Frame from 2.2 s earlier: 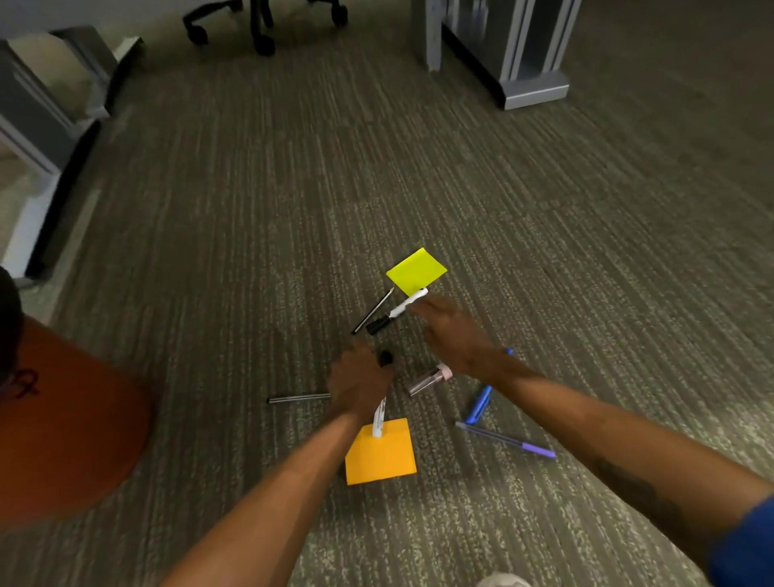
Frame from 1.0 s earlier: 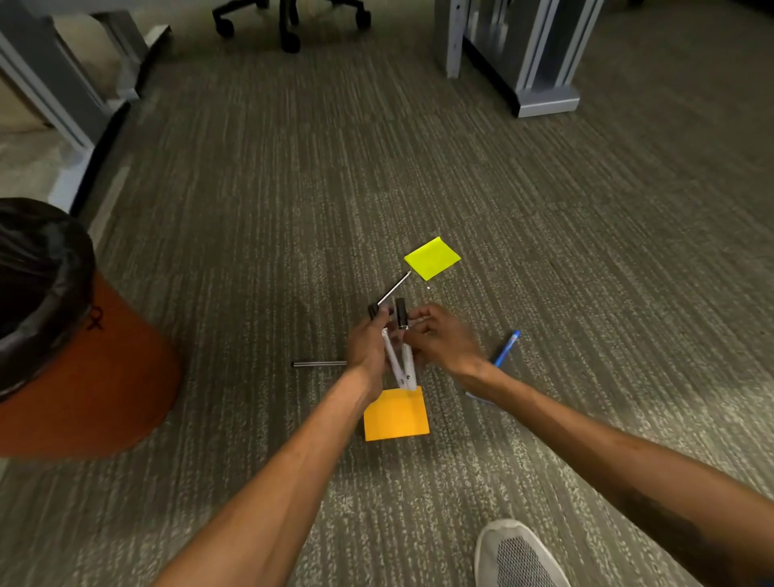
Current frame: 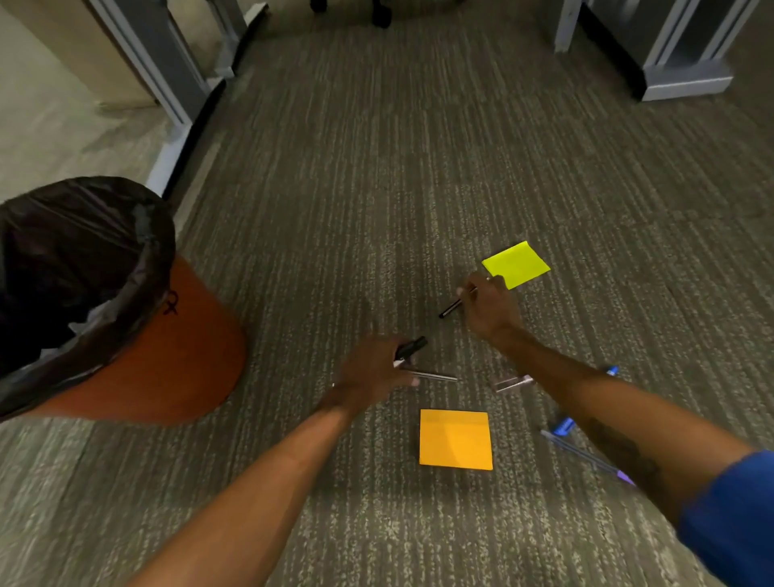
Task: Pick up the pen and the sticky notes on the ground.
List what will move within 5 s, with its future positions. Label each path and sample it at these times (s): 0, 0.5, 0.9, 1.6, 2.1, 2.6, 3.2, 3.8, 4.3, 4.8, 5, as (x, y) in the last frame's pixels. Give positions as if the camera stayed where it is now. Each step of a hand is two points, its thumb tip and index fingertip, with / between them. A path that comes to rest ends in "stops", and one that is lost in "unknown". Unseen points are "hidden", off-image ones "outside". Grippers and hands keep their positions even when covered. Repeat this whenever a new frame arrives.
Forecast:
orange sticky note pad: (456, 439) (456, 439) (456, 439) (456, 439) (456, 439) (456, 439) (460, 458) (455, 380) (476, 323) (533, 277) (580, 228)
yellow sticky note pad: (516, 264) (516, 264) (516, 264) (516, 264) (516, 264) (516, 264) (513, 265) (511, 269) (513, 279) (572, 248) (647, 197)
white marker with black cap: (398, 356) (411, 362) (446, 371) (523, 365) (509, 364) (466, 381) (458, 414) (425, 351) (433, 305) (459, 239) (473, 162)
white marker with black cap: (405, 346) (420, 351) (452, 360) (530, 353) (516, 356) (473, 372) (464, 403) (433, 349) (441, 301) (474, 244) (492, 169)
thin black and silver pen: (426, 374) (430, 358) hidden hidden (514, 370) hidden hidden (388, 409) (410, 356) (437, 318) (440, 297)
thin black and silver pen: (461, 301) (472, 308) (556, 346) (580, 425) (561, 458) (561, 361) (546, 263) (550, 256) (561, 275) (641, 245) (760, 156)
blue pen: (583, 404) (583, 404) (583, 404) (572, 428) (559, 431) (562, 357) (545, 260) (545, 255) (557, 276) (645, 239) outside
clear pen with purple cap: (588, 458) (588, 458) (588, 458) (588, 458) (581, 437) (573, 414) hidden hidden (549, 342) (618, 351) (699, 351)
small clear tube with pink cap: (513, 384) (513, 384) (513, 384) (532, 377) hidden hidden hidden hidden hidden hidden hidden
left hand: (419, 384)/(412, 367) (427, 367)/(418, 359) (455, 380)/(448, 363) (543, 384)/(521, 370) (520, 390)/(498, 377) (473, 412)/(460, 382) (456, 451)/(449, 410) (444, 381)/(434, 368) (467, 319)/(454, 312) (521, 273)/(486, 272) (570, 211)/(511, 226)
right hand: (463, 291)/(468, 293) (475, 313)/(478, 304) (547, 356)/(555, 369) (567, 445)/(577, 419) (558, 448)/(560, 437) (537, 354)/(554, 382) (530, 276)/(558, 270) (518, 277)/(549, 263) (523, 292)/(530, 283) (579, 265)/(586, 253) (667, 189)/(676, 206)

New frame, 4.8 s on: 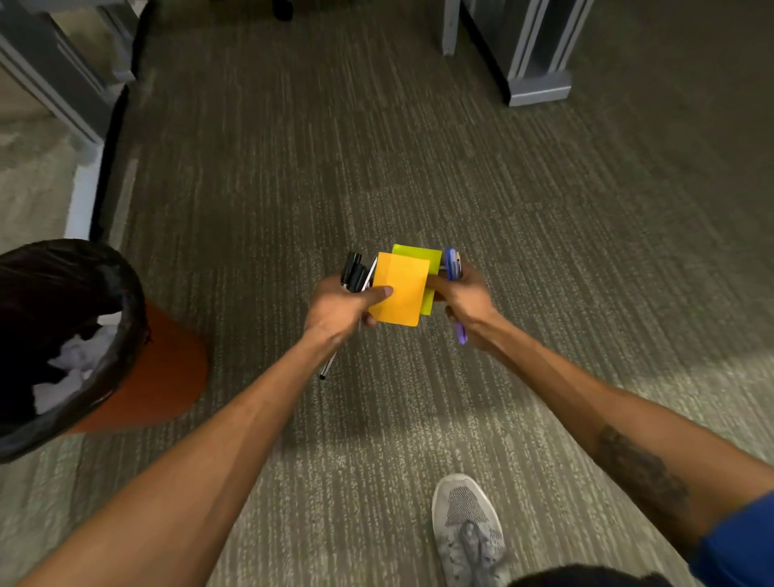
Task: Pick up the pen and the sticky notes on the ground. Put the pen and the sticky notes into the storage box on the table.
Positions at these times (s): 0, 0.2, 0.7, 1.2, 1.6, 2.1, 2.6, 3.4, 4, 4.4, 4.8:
orange sticky note pad: (400, 289) (405, 273) (449, 35) hidden hidden hidden hidden hidden hidden hidden hidden
yellow sticky note pad: (424, 266) (441, 248) outside hidden hidden hidden hidden hidden hidden hidden hidden
white marker with black cap: (348, 276) (338, 255) outside hidden hidden hidden hidden hidden hidden hidden hidden
white marker with black cap: (358, 277) (349, 257) outside hidden hidden hidden hidden hidden hidden hidden hidden
thin black and silver pen: (348, 318) (340, 310) (265, 126) hidden hidden hidden hidden hidden hidden hidden hidden
thin black and silver pen: (457, 265) (476, 236) outside hidden hidden hidden hidden hidden hidden hidden hidden
blue pen: (451, 266) (471, 249) outside hidden hidden hidden hidden hidden hidden hidden hidden
clear pen with purple cap: (460, 324) (479, 325) (628, 175) hidden hidden hidden hidden hidden hidden hidden hidden
left hand: (390, 290)/(372, 290) (392, 272)/(369, 275) (377, 23)/(346, 36) unknown
right hand: (426, 279)/(428, 272) (440, 253)/(445, 262) outside unknown

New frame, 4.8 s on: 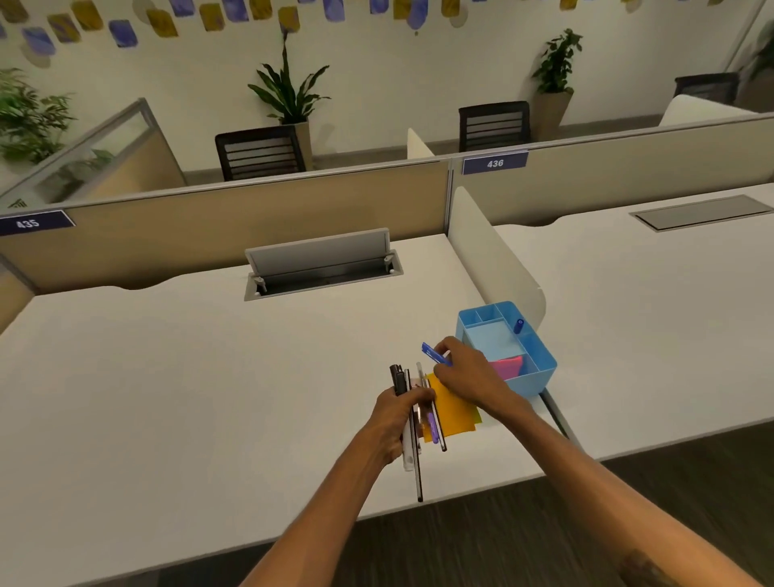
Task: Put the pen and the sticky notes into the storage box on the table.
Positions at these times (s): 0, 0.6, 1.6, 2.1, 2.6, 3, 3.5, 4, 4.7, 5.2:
orange sticky note pad: (452, 409) (452, 427) (453, 427) (459, 431) (458, 406) (470, 387) (473, 371) (463, 370) stops
yellow sticky note pad: (478, 415) (474, 426) (476, 423) (482, 427) (478, 399) (489, 382) (492, 364) (480, 363) (475, 360) (482, 367)
white marker with black cap: (405, 424) (400, 435) (409, 429) (414, 435) (418, 422) (432, 404) (438, 388) (431, 388) (424, 388) (425, 390)
thin black and silver pen: (415, 438) (404, 450) (405, 454) (410, 455) (422, 437) (438, 417) (445, 401) (440, 400) (435, 401) (434, 403)
thin black and silver pen: (433, 409) (437, 425) (439, 433) (443, 438) (443, 419) (456, 399) (460, 382) (451, 381) stops
blue pen: (440, 359) (441, 366) (452, 383) (457, 389) (511, 362) (510, 321) (506, 283) (482, 297) (468, 308) (464, 312)
clear pen with purple cap: (432, 420) (431, 425) (438, 419) (448, 403) (491, 349) (503, 311) (496, 283) (473, 297) (473, 310) (468, 318)
left hand: (430, 387)/(423, 394) (442, 408)/(434, 409) (446, 408)/(443, 413) (452, 409)/(448, 412) (448, 397)/(442, 401) (458, 378)/(452, 382) (461, 360)/(454, 362) (449, 360)/(442, 358) (441, 361)/(435, 353) (441, 358)/(435, 355)
right hand: (434, 365)/(435, 351) (442, 373)/(430, 365) (450, 383)/(435, 377) (457, 389)/(442, 383) (486, 348)/(478, 351) (495, 305)/(495, 308) (489, 276)/(492, 282) (467, 298)/(474, 303) (466, 312)/(469, 301) (452, 342)/(451, 333)

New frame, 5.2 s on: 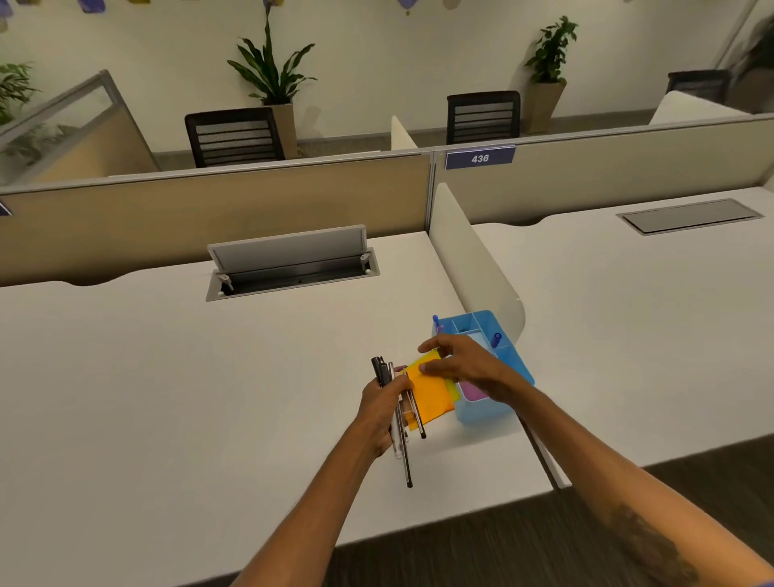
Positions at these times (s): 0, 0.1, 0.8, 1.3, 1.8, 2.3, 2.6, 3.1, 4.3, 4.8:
orange sticky note pad: (431, 391) (434, 393) (452, 409) (465, 396) (487, 368) (492, 370) (488, 385) hidden (495, 392) (495, 392)
yellow sticky note pad: (453, 390) (458, 392) (475, 409) (493, 404) (515, 381) (508, 373) hidden hidden hidden hidden
white marker with black cap: (391, 413) (393, 416) (408, 433) (418, 424) (422, 420) (429, 423) (434, 422) (429, 426) (394, 427) (401, 426)
thin black and silver pen: (400, 427) (404, 429) (419, 453) (435, 448) (441, 439) (449, 440) (452, 445) (448, 448) (413, 440) (424, 447)
thin black and silver pen: (415, 407) (419, 409) (435, 428) (443, 409) (442, 404) (449, 407) (454, 407) (450, 410) (434, 434) (438, 446)
small clear tube with pink cap: hidden hidden (422, 430) (433, 418) (435, 411) (440, 411) (445, 410) (440, 411) (407, 414) (415, 413)
left hand: (409, 379)/(403, 373) (414, 383)/(409, 376) (430, 400)/(427, 395) (433, 389)/(441, 390) (439, 391)/(440, 388) (445, 392)/(447, 389) (450, 391)/(452, 388) (447, 394)/(449, 389) (404, 389)/(407, 389) (410, 388)/(409, 386)
right hand: (420, 362)/(421, 350) (425, 365)/(426, 354) (441, 373)/(446, 365) (470, 367)/(467, 356) (493, 342)/(492, 328) (506, 356)/(501, 354) (499, 373)/(496, 371) (454, 371)/(452, 375) (409, 421)/(414, 410) (420, 442)/(421, 414)

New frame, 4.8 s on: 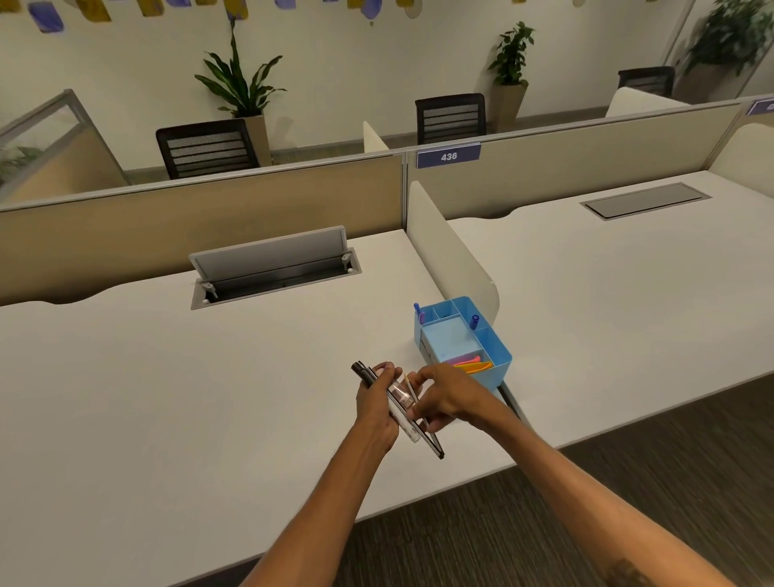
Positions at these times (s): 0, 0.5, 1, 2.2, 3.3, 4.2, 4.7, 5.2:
white marker with black cap: (389, 405) (399, 397) (389, 376) (409, 385) (403, 407) (441, 395) (451, 386) (445, 387)
white marker with black cap: hidden hidden (395, 373) (413, 378) (407, 394) (442, 381) (449, 373) (448, 374)
thin black and silver pen: (412, 421) (423, 413) (469, 364) (441, 308) (448, 311) stops
thin black and silver pen: (424, 416) (435, 410) (474, 362) (444, 304) (455, 307) stops
small clear tube with pink cap: (402, 392) (410, 387) (400, 364) (420, 370) (417, 387) (513, 325) (496, 344) hidden
left hand: (396, 369)/(394, 368) (403, 362)/(399, 358) (393, 344)/(392, 344) (420, 346)/(423, 350) (408, 363)/(424, 359) (450, 350)/(457, 355) (441, 341)/(457, 342) (411, 337)/(458, 344)
right hand: (407, 415)/(407, 391) (415, 404)/(414, 379) (457, 357)/(451, 356) (437, 312)/(439, 306) (410, 370)/(412, 356) (512, 327)/(516, 313) (492, 349)/(493, 341) (481, 333)/(480, 324)

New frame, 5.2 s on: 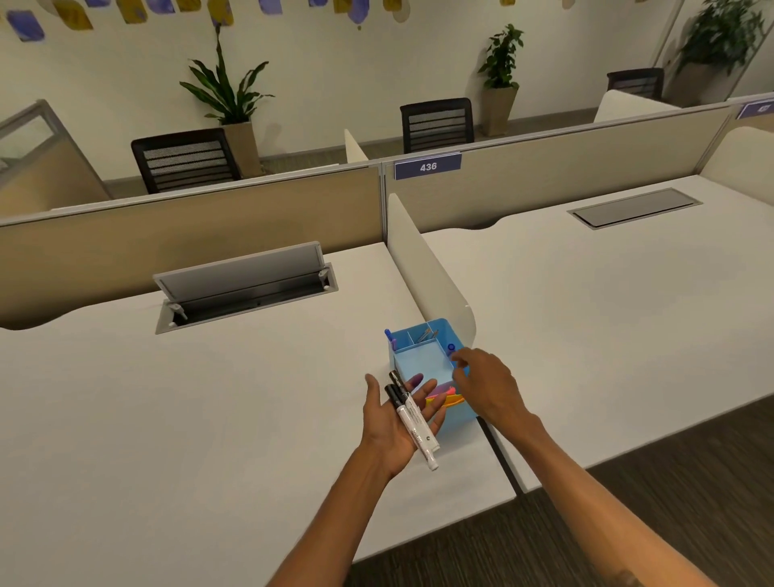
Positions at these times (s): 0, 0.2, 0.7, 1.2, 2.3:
white marker with black cap: (412, 428) (407, 431) (401, 415) (445, 336) (452, 339)
white marker with black cap: (416, 414) (413, 414) (412, 408) (455, 336) (456, 338)
left hand: (376, 373)/(428, 379) (367, 373)/(429, 387) (384, 342)/(439, 393) (400, 333)/(422, 346) (400, 373)/(413, 374)
right hand: (454, 365)/(454, 354) (409, 375)/(410, 354) (409, 370)/(400, 350) (448, 310)/(448, 301) (453, 336)/(453, 335)

